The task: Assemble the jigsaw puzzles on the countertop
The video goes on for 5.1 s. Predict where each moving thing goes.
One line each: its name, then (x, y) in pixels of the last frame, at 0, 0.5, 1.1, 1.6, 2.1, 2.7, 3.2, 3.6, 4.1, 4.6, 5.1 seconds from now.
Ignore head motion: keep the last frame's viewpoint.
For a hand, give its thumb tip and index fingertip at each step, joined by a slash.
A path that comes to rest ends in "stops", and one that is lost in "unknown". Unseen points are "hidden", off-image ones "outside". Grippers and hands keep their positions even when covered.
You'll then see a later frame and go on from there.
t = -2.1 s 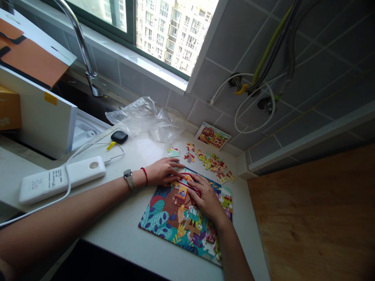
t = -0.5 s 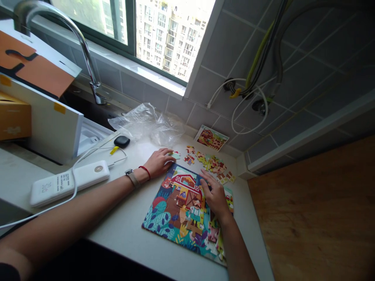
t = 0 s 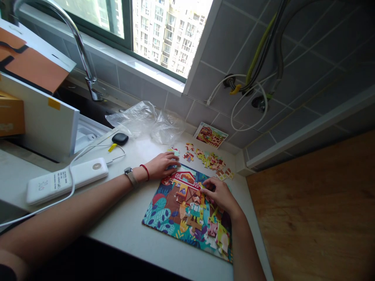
pale green corner puzzle piece: (174, 148) (174, 148) (174, 148) (174, 148) (173, 149) (176, 164) stops
left hand: (176, 170)/(180, 167) (178, 172)/(181, 165) (180, 172)/(182, 165) (180, 169)/(182, 164) (169, 152)/(175, 153) (170, 182)/(180, 160) (166, 179)/(178, 160) (165, 177)/(176, 161) (164, 176)/(176, 161) (173, 167)/(177, 159) (186, 160)/(195, 160)
right hand: (201, 188)/(203, 186) (202, 190)/(205, 188) (204, 189)/(206, 189) (204, 188)/(205, 188) (201, 186)/(201, 182) (197, 184)/(196, 182) (195, 183)/(193, 181) stops

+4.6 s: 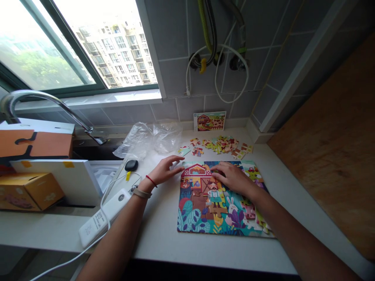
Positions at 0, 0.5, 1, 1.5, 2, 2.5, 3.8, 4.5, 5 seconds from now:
red barn wall puzzle piece: (197, 151) (200, 153) (197, 155) (185, 173) (186, 184) stops
left hand: (184, 170)/(185, 161) (196, 157)/(205, 153) (197, 153)/(198, 150) (190, 170)/(182, 172) (184, 185)/(181, 184) (188, 189)/(191, 182) (188, 191)/(189, 186) (182, 197)/(189, 188) (183, 198)/(187, 169)
right hand: (213, 173)/(209, 172) (213, 172)/(210, 172) (213, 173)/(210, 171) (211, 174)/(208, 170) (204, 196)/(198, 188) (204, 198)/(196, 189) stops

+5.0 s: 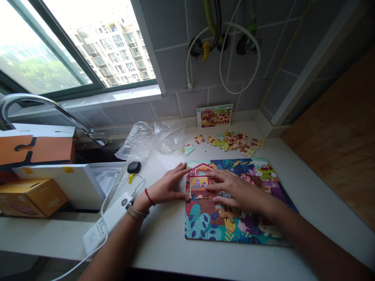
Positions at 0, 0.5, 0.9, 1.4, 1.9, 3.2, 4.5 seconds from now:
left hand: (189, 201)/(192, 168) (188, 202)/(192, 169) (187, 202)/(191, 168) (185, 199)/(188, 167) (185, 199)/(189, 167) (204, 212)/(210, 197) (198, 194)/(196, 192)
right hand: (213, 200)/(202, 190) (214, 200)/(204, 189) (258, 141)/(251, 136) (310, 179)/(286, 174) (292, 182)/(274, 173) (214, 208)/(195, 196) (205, 199)/(208, 189)

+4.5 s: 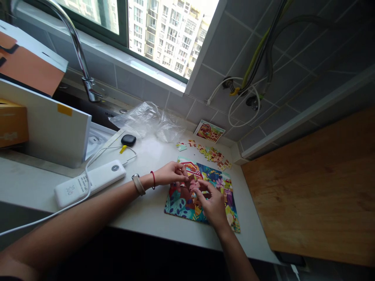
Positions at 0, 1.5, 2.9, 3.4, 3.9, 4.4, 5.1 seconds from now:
brown and pink corner puzzle piece: (194, 187) (169, 206) (172, 206) stops
yellow-green sheep puzzle piece: hidden hidden (199, 194) (189, 179) (179, 189) (177, 190) (175, 191)
left hand: (193, 181)/(186, 180) (171, 195)/(185, 163) (189, 185)/(189, 179) (190, 177)/(186, 174) (185, 187)/(177, 183) (181, 188)/(173, 184) (175, 186)/(174, 178)
right hand: (196, 186)/(196, 181) (169, 214)/(168, 204) (206, 200)/(199, 184) (198, 183)/(195, 175) (186, 198)/(183, 189) (176, 214)/(175, 211) (178, 213)/(173, 205)

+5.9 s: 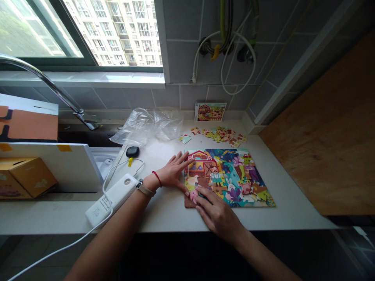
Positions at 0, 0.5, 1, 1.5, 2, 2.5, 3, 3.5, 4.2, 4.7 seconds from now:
yellow and brown puzzle piece: hidden hidden hidden (259, 186) (263, 184) (275, 189) (207, 183) (206, 185) (203, 185) (207, 185)
left hand: (187, 195)/(194, 159) (186, 196)/(193, 162) (190, 162)/(190, 155) (188, 160)/(189, 158) (188, 159)/(187, 151) (184, 157)/(185, 153) (191, 188)/(192, 181) (199, 200)/(200, 188) (198, 200)/(198, 188) (199, 202)/(203, 185)
right hand: (199, 205)/(191, 197) (250, 195)/(244, 184) (259, 198)/(251, 182) (258, 192)/(254, 177) (258, 188)/(259, 173) (285, 189)/(277, 183) (210, 183)/(207, 178) (215, 180)/(207, 177) (212, 184)/(203, 185) (218, 181)/(207, 179)

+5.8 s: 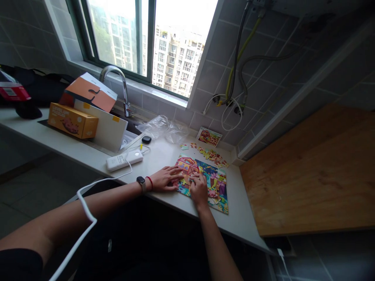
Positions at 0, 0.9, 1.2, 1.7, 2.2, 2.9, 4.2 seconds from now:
pink pig puzzle piece: (213, 194) (212, 193) (210, 191) (179, 184) stops
left hand: (178, 189)/(185, 177) (176, 176)/(181, 172) (178, 184)/(183, 174) (178, 191)/(183, 175) stops
right hand: (195, 180)/(188, 178) (211, 194)/(210, 186) (209, 193)/(208, 186) (182, 188)/(179, 184) (183, 190)/(178, 185) (182, 190)/(178, 185) (186, 190)/(183, 189)

